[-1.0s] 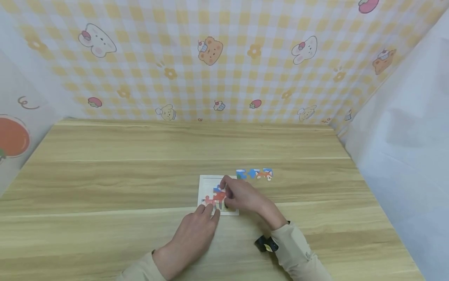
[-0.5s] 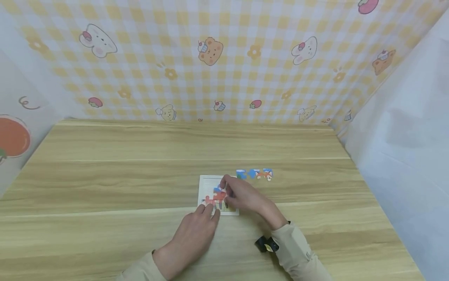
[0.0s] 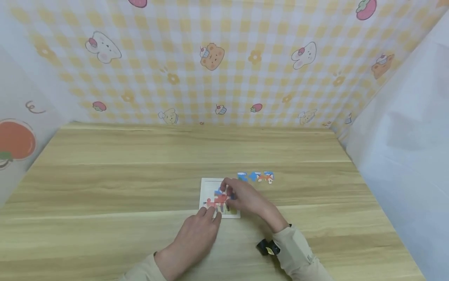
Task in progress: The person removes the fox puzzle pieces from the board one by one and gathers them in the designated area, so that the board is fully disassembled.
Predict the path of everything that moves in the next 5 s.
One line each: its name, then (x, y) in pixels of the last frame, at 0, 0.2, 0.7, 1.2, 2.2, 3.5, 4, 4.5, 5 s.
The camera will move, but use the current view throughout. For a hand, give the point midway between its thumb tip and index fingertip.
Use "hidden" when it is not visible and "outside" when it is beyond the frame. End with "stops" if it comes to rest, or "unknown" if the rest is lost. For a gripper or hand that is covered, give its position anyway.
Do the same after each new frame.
orange fox body puzzle piece: (221, 197) (221, 197) (221, 197) (221, 197) (228, 191) (257, 187) (259, 187) stops
right hand: (221, 198) (221, 198) (223, 196) (222, 195) (230, 188) (260, 183) (262, 184) (261, 187) (260, 188)

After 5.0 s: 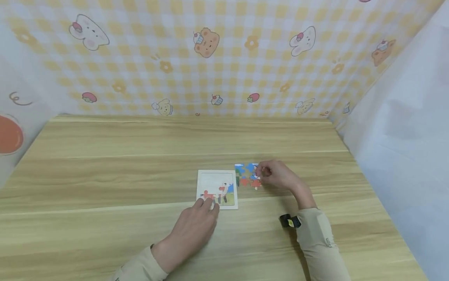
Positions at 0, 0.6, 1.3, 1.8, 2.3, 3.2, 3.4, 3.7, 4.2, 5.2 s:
right hand: (257, 180) (258, 178) (243, 181) (230, 190) (229, 191) (229, 190) (229, 190) (229, 190) (227, 192) (225, 193)

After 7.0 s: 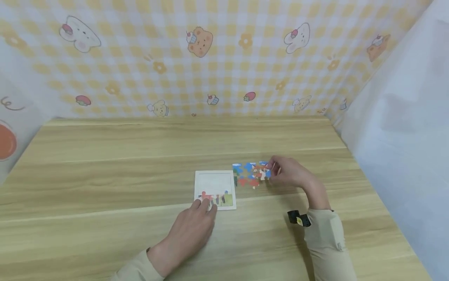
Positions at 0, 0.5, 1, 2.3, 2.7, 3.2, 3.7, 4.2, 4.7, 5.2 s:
left hand: (209, 215) (208, 218) (208, 217) (209, 218) (209, 219) (209, 216) (199, 192) (193, 192) stops
right hand: (270, 174) (271, 179) (271, 181) (270, 183) (270, 183) (271, 181) (271, 175) (265, 177) (241, 189) (200, 203)

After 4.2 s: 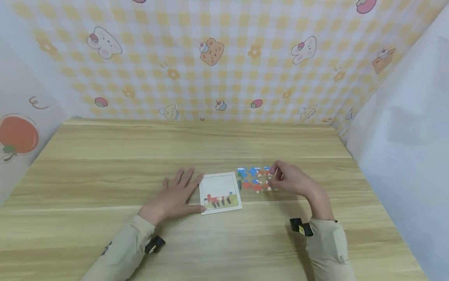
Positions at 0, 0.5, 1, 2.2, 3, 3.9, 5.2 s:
right hand: (269, 181) (245, 190) (205, 202) (206, 204) (207, 205) (205, 204) (207, 201)

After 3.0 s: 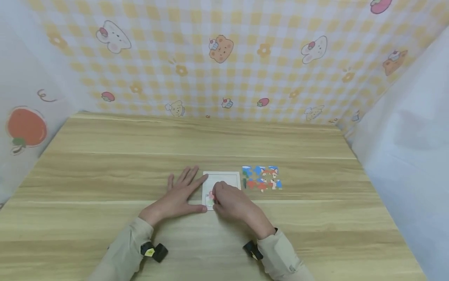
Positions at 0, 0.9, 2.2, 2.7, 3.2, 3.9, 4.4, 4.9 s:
green and orange fox tail puzzle piece: (210, 198) (211, 199) (212, 198) (213, 195) (220, 187) (248, 189) (249, 197) (249, 199)
right hand: (213, 202) (211, 202) (213, 199) (215, 195) (222, 188) (250, 192) (250, 199) (251, 201)

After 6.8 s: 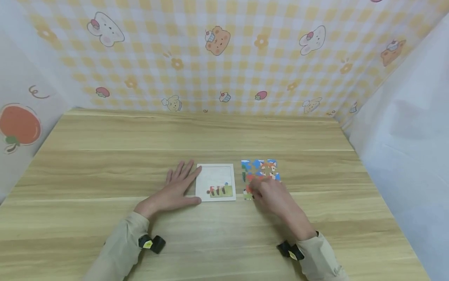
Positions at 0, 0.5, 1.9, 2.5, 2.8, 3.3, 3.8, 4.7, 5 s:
right hand: (254, 194) (252, 192) (243, 190) (220, 192) stops

